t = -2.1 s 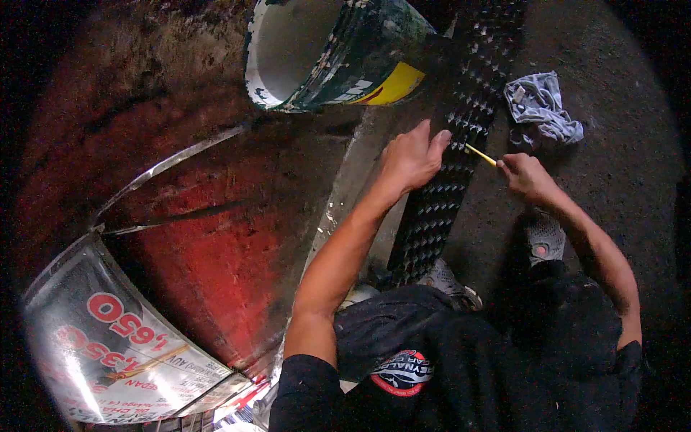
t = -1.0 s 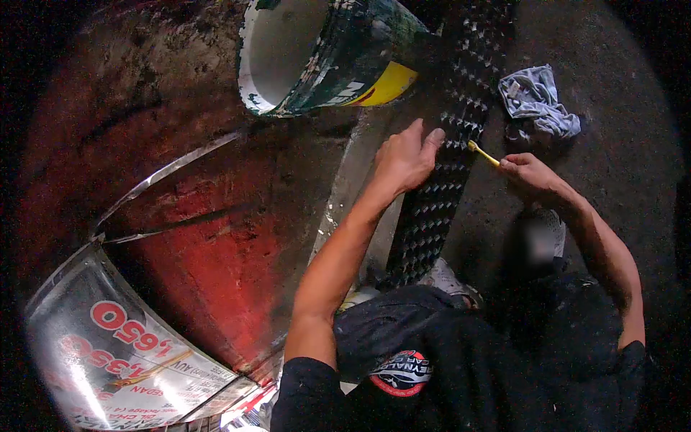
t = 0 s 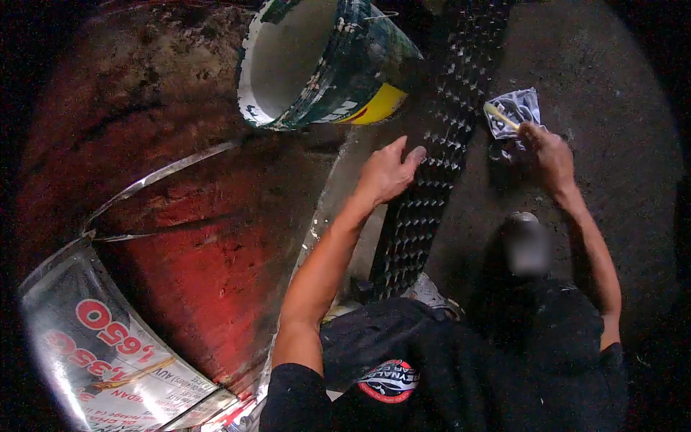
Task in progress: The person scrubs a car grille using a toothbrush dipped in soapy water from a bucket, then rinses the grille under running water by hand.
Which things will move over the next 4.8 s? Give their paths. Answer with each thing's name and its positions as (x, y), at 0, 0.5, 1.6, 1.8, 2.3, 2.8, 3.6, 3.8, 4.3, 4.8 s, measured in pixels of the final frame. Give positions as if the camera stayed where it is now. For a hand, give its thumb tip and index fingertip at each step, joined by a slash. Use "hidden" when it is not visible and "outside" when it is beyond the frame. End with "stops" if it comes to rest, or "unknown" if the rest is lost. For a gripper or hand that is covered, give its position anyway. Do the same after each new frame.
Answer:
yellow toothbrush: (511, 124) (517, 125) (477, 178) (470, 178) (465, 194) (470, 181) (468, 173) (462, 177) (453, 195) (456, 193)
right hand: (530, 138)/(525, 132) (535, 146)/(530, 134) (505, 191)/(489, 173) (499, 188)/(482, 172) (479, 205)/(474, 200) (503, 192)/(487, 175) (494, 180)/(482, 166) (494, 187)/(481, 170) (460, 197)/(461, 209) (467, 196)/(471, 205)

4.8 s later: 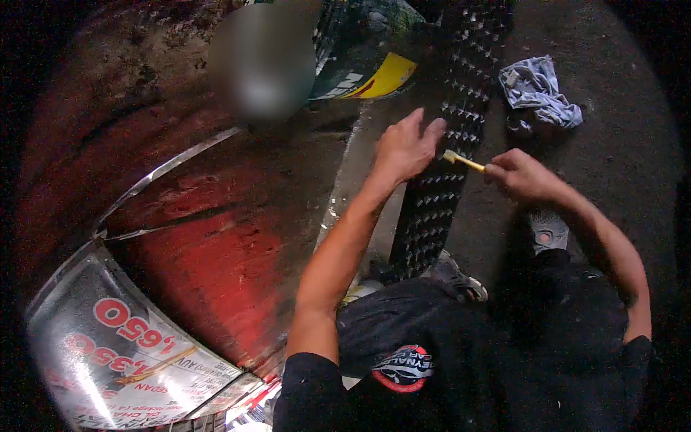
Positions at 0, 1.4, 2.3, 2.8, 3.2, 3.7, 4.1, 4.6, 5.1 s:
yellow toothbrush: (474, 165) (468, 143) (507, 92) (521, 96) (514, 53) (520, 79) (532, 87) (461, 51) (513, 86)
black mesh car grille: (460, 116) (456, 118) (455, 106) (451, 54) (442, 47) (456, 48) stops
left hand: (440, 123)/(419, 125) (419, 95)/(415, 131) (434, 132)/(409, 111) (399, 120)/(390, 90) (398, 109)/(373, 84) (246, 28)/(256, 39) (296, 36)/(309, 44) (424, 88)/(420, 62) (288, 58)/(287, 39)
right hand: (486, 169)/(491, 179) (506, 153)/(488, 135) (528, 107)/(525, 101) (540, 108)/(537, 107) (533, 71)/(530, 69) (529, 95)/(528, 100) (541, 106)/(538, 115) (441, 54)/(435, 70) (496, 86)/(493, 99)

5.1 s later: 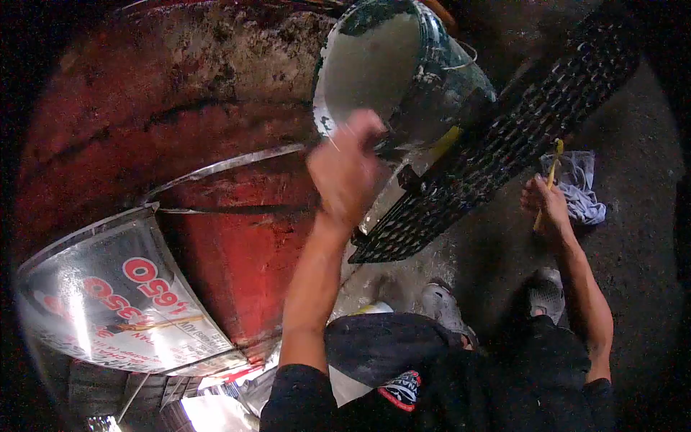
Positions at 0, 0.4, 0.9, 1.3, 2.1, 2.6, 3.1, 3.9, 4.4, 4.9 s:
yellow toothbrush: (551, 178) (540, 203) (565, 196) (585, 190) (560, 197) (527, 203) (539, 202) (565, 219) (497, 271) (490, 252)
black mesh car grille: (505, 146) (505, 146) (505, 146) (505, 146) (495, 168) (516, 177) (515, 212) (511, 227) (500, 219) (503, 213)
left hand: (372, 134)/(375, 118) (376, 76)/(373, 92) (525, 158)/(520, 143) (538, 191)/(538, 184) (422, 235)/(408, 214) (454, 242)/(430, 222) (449, 272)/(452, 244) (450, 285)/(445, 253) (449, 271)/(443, 239) (448, 274)/(440, 246)
right hand: (536, 175)/(531, 185) (525, 202)/(518, 217) (513, 201)/(507, 195) (595, 200)/(595, 182) (575, 224)/(572, 201) (547, 232)/(540, 207) (556, 229)/(553, 204) (568, 236)/(566, 229) (526, 276)/(497, 237) (510, 263)/(491, 225)

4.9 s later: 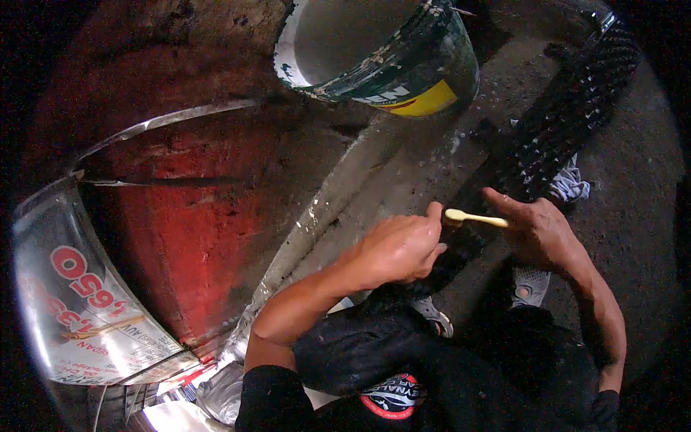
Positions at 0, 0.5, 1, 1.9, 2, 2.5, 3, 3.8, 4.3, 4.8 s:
yellow toothbrush: (488, 220) (545, 192) (531, 167) (537, 188) (528, 172) (511, 188) (526, 191) (533, 192) (515, 203) (539, 199)
black mesh car grille: (520, 167) (515, 157) (518, 153) (525, 155) (525, 156) (525, 162) (527, 162) (526, 162) (526, 157) (530, 155)
left hand: (439, 249)/(426, 215) (436, 231)/(420, 202) (434, 233)/(422, 205) (438, 236)/(422, 207) (438, 235)/(423, 206) (440, 241)/(424, 212) (438, 234)/(424, 203) (438, 236)/(424, 202) (436, 234)/(423, 199) (436, 224)/(427, 194)
right hand: (511, 233)/(490, 189) (560, 219)/(555, 196) (564, 186)/(551, 161) (567, 206)/(555, 176) (555, 211)/(538, 182) (537, 220)/(522, 191) (548, 224)/(535, 195) (553, 224)/(545, 192) (530, 229)/(525, 209) (560, 221)/(555, 200)

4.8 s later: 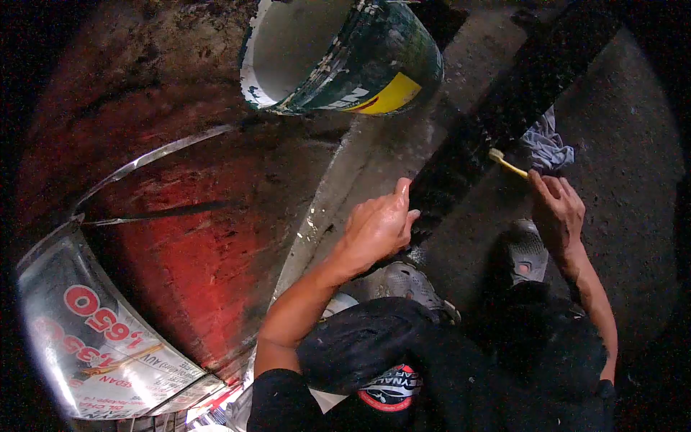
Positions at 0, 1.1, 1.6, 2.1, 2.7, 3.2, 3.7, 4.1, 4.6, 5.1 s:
yellow toothbrush: (517, 171) (517, 168) (518, 167) (511, 188) (494, 203) (509, 188) (510, 189) (505, 182) (504, 182) (512, 194)
left hand: (415, 214)/(401, 186) (417, 216)/(403, 187) (417, 214)/(401, 184) (416, 214)/(400, 186) (419, 217)/(405, 185) (420, 219)/(404, 190) (418, 217)/(402, 190) (421, 220)/(404, 192) (426, 228)/(412, 202) (417, 213)/(403, 185)
right hand: (544, 189)/(534, 169) (540, 193)/(529, 172) (541, 187)/(532, 167) (521, 198)/(518, 205) (506, 214)/(505, 213) (530, 204)/(525, 189) (519, 201)/(512, 215) (528, 200)/(519, 183) (519, 195)/(518, 179) (532, 204)/(527, 184)

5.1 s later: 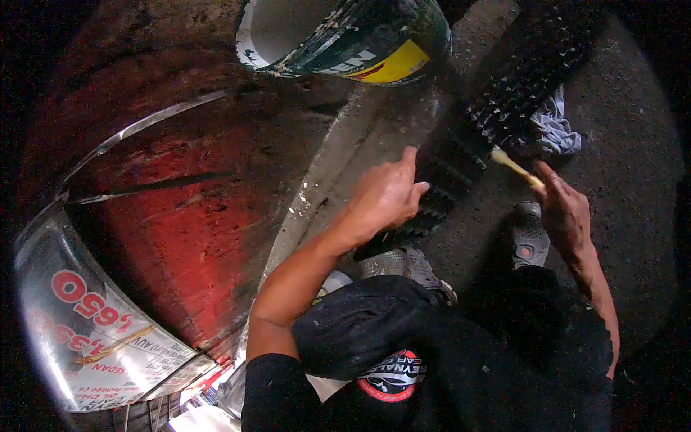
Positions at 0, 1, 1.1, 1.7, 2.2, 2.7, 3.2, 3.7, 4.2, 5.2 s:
yellow toothbrush: (523, 173) (507, 143) (513, 146) (504, 145) (490, 163) (512, 137) (488, 145) (505, 129) (475, 143) outside
black mesh car grille: (500, 108) (499, 103) (501, 104) (500, 105) (500, 107) (498, 104) (498, 102) (499, 100) (496, 104) (462, 60)
left hand: (423, 186)/(408, 156) (419, 181)/(404, 149) (418, 181)/(403, 150) (420, 181)/(405, 149) (423, 183)/(409, 150) (417, 179)/(401, 147) (420, 184)/(403, 153) (418, 180)/(401, 149) (421, 186)/(403, 154) (384, 142)/(362, 108)
right hand: (542, 185)/(539, 164) (535, 168)/(520, 141) (542, 172)/(529, 144) (534, 163)/(519, 140) (505, 171)/(502, 171) (543, 164)/(530, 138) (515, 166)/(507, 145) (536, 154)/(524, 126) (504, 162)/(491, 147) outside

